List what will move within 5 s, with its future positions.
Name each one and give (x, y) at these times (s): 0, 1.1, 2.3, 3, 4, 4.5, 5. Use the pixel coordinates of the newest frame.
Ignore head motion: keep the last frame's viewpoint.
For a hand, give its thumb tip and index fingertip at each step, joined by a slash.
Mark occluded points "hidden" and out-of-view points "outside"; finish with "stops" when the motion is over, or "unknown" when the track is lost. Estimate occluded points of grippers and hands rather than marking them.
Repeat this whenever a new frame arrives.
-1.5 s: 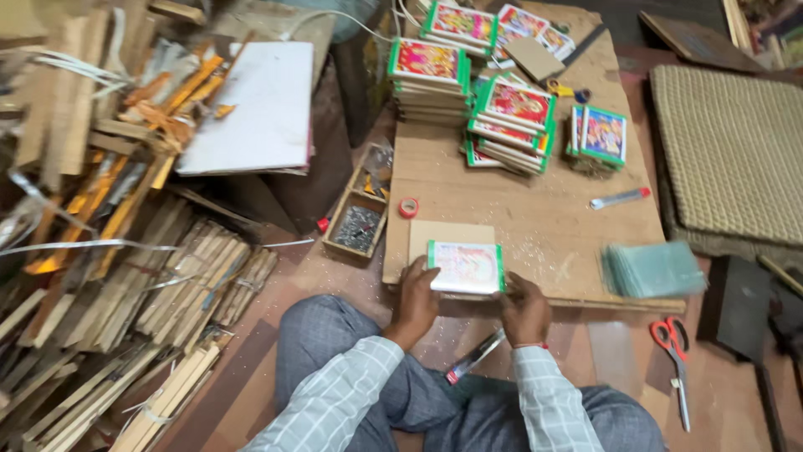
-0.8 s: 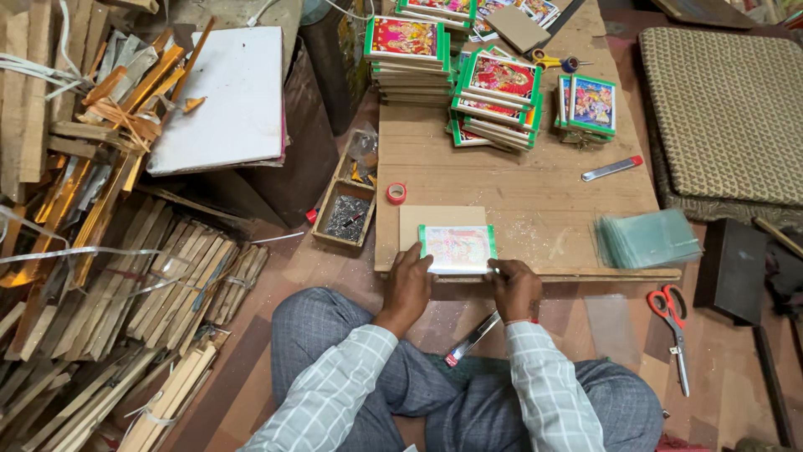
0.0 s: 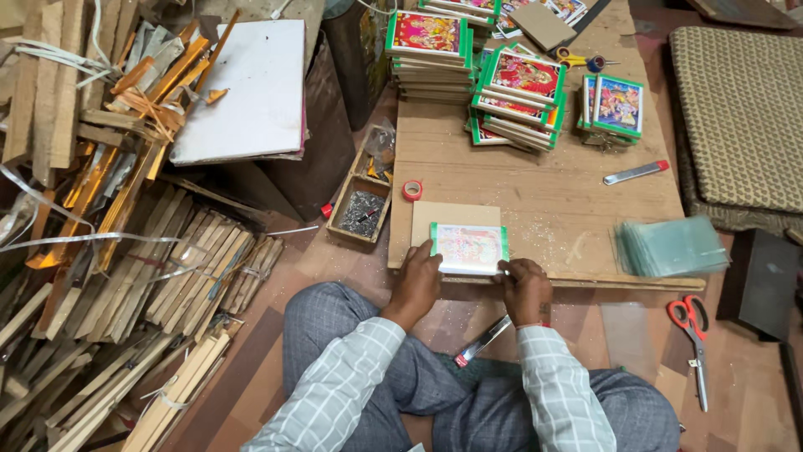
red tape roll: (412, 190) (453, 227) (434, 290) hidden hidden hidden hidden
left hand: (435, 273)/(438, 261) (440, 244)/(442, 233) (446, 295)/(432, 289) (433, 271)/(427, 268) stops
right hand: (500, 275)/(501, 264) (507, 292)/(509, 278) (499, 291)/(500, 289) (509, 278)/(511, 282) (509, 276)/(512, 281) (509, 276)/(511, 281) (507, 276)/(525, 276)

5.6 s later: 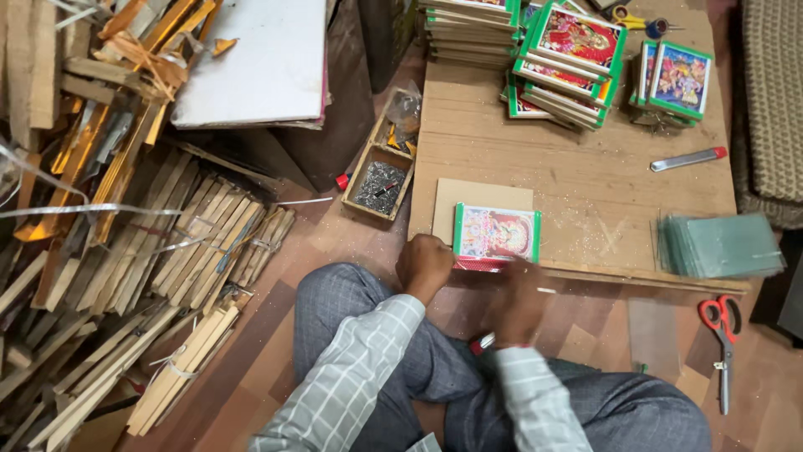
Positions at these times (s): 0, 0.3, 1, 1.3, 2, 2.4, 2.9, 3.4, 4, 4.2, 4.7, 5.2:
green-edged deity picture frame: (497, 235) (496, 236) (496, 235) (499, 237) (507, 250) (517, 250) (494, 232) (508, 234) (505, 232) (492, 234) (481, 226) (495, 229)
left hand: (444, 249)/(444, 252) (443, 248)/(445, 253) (448, 253)/(442, 252) (469, 242)/(461, 213) (494, 262)/(487, 225) (517, 248)/(518, 192) (485, 222)/(479, 215) (483, 211)/(481, 213) (486, 203)/(480, 212) (485, 205)/(479, 212) (469, 187)/(469, 187) (478, 220)/(494, 213)
right hand: (509, 277)/(513, 257) (474, 293)/(471, 257) (517, 290)/(516, 263) (514, 291)/(515, 263) (479, 275)/(482, 270) (530, 283)/(531, 272) (524, 242)/(521, 241) (545, 240)/(546, 241) (553, 237)/(558, 233) (509, 263)/(504, 233) (507, 235)/(498, 219) (510, 238)/(511, 215)

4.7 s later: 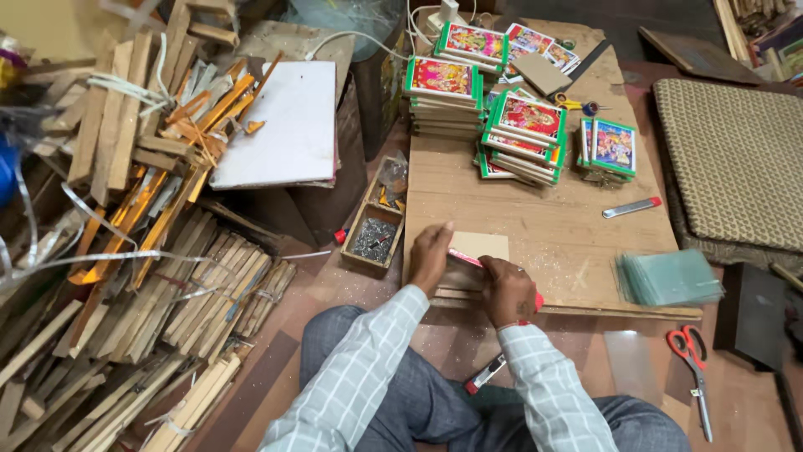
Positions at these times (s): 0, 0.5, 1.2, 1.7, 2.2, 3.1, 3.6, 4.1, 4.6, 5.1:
green-edged deity picture frame: (467, 267) (480, 269) (485, 272) (478, 270) (488, 271) (495, 292) (492, 289) stops
red tape roll: (536, 301) (538, 297) (530, 295) hidden hidden (507, 339) (498, 354) (481, 350) hidden hidden
left hand: (454, 234)/(454, 234) (464, 261)/(477, 255) (521, 289)/(526, 282) (512, 285)/(517, 278) (446, 249)/(462, 243) (506, 383)/(507, 352) (502, 368)/(497, 353) (492, 363)/(480, 354) (451, 325)/(434, 321) (459, 323)/(453, 316)
right hand: (490, 274)/(481, 260) (492, 276)/(491, 255) (527, 307)/(538, 292) (527, 275)/(542, 263) (527, 269)/(529, 261) (519, 310)/(514, 308) (506, 314)/(506, 317) (506, 315)/(505, 314) (501, 306)/(504, 311) (505, 331)/(511, 317)

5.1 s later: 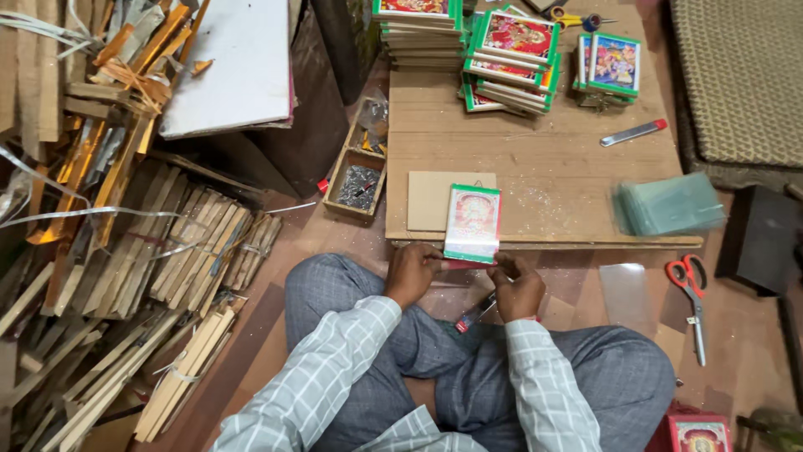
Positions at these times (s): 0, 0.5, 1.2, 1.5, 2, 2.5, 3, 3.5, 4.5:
green-edged deity picture frame: (473, 225) (473, 225) (473, 225) (472, 225) (473, 225) (472, 226) (488, 226) (484, 239) (475, 216)
red tape roll: hidden hidden hidden hidden hidden hidden (470, 277) (494, 291) (516, 230)
left hand: (444, 264)/(439, 258) (445, 256)/(442, 259) (448, 258)/(443, 262) (448, 258)/(442, 261) (452, 262)/(448, 267) (456, 263)/(454, 268) (449, 235)/(442, 221) (435, 206)/(455, 209) (460, 195)/(463, 197)
right hand: (493, 270)/(499, 256) (497, 263)/(500, 259) (496, 263)/(501, 256) (498, 263)/(505, 251) (467, 262)/(502, 249) (502, 253)/(507, 246) (492, 267)/(496, 263) (509, 281)/(510, 267) (496, 203)/(500, 210)

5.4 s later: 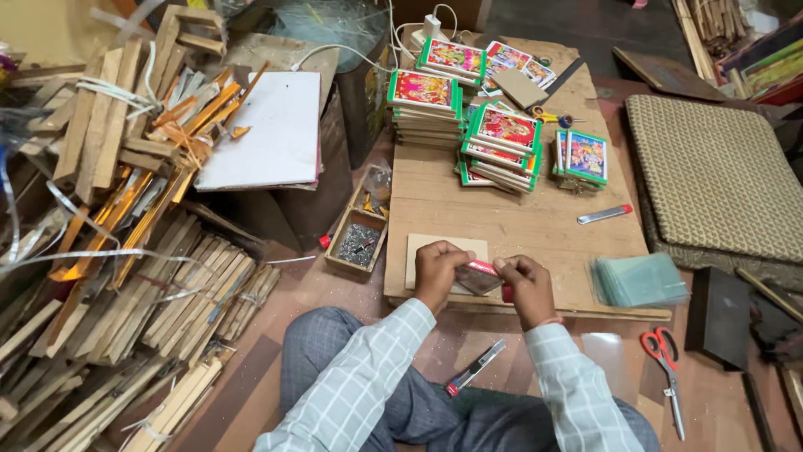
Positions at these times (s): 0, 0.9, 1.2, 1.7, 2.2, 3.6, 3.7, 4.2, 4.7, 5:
green-edged deity picture frame: (478, 276) (478, 275) (473, 273) (483, 286) (491, 285) (468, 298) stops
red tape roll: (507, 293) hidden hidden hidden (504, 343) hidden hidden hidden hidden hidden
left hand: (470, 254)/(466, 261) (477, 275)/(477, 254) (465, 266)/(466, 258) (499, 255)/(491, 245) (501, 377)/(495, 353) (432, 318)/(433, 310) (434, 324)/(431, 313) (434, 317)/(429, 310) stops
right hand: (498, 260)/(500, 266) (491, 269)/(488, 263) (499, 274)/(492, 264) (516, 282)/(513, 276) (523, 317)/(517, 311) (497, 312)/(496, 315) (498, 311)/(498, 315) (508, 325)/(510, 313) stops

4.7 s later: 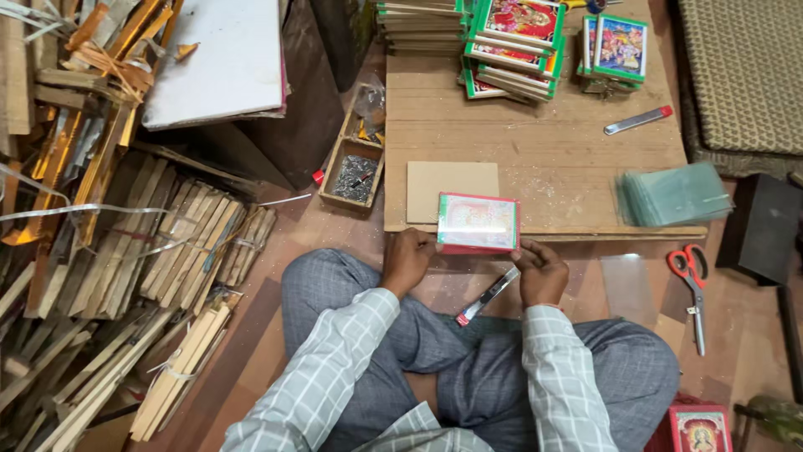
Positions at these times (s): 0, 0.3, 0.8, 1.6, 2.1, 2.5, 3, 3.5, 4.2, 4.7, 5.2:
green-edged deity picture frame: (478, 222) (478, 222) (478, 222) (477, 226) (478, 227) (487, 228) (462, 202) (473, 211) (470, 218) (454, 210) (451, 209)
left hand: (438, 244)/(435, 243) (439, 244)/(435, 246) (439, 244)/(435, 246) (440, 250)/(433, 253) (437, 253)/(436, 256) (444, 256)/(449, 260) (435, 196)/(413, 161) (465, 200)/(462, 202) (470, 200)/(460, 202) (422, 201)/(421, 198) (426, 187)/(423, 193)
right hand: (515, 254)/(523, 242) (515, 254)/(522, 242) (515, 253)/(521, 242) (517, 246)/(523, 237) (472, 241)/(515, 239) (458, 248)/(461, 244) (502, 224)/(501, 217) (492, 214)/(493, 210) (489, 204)/(491, 210) (487, 207)/(489, 212) (490, 206)/(496, 197)

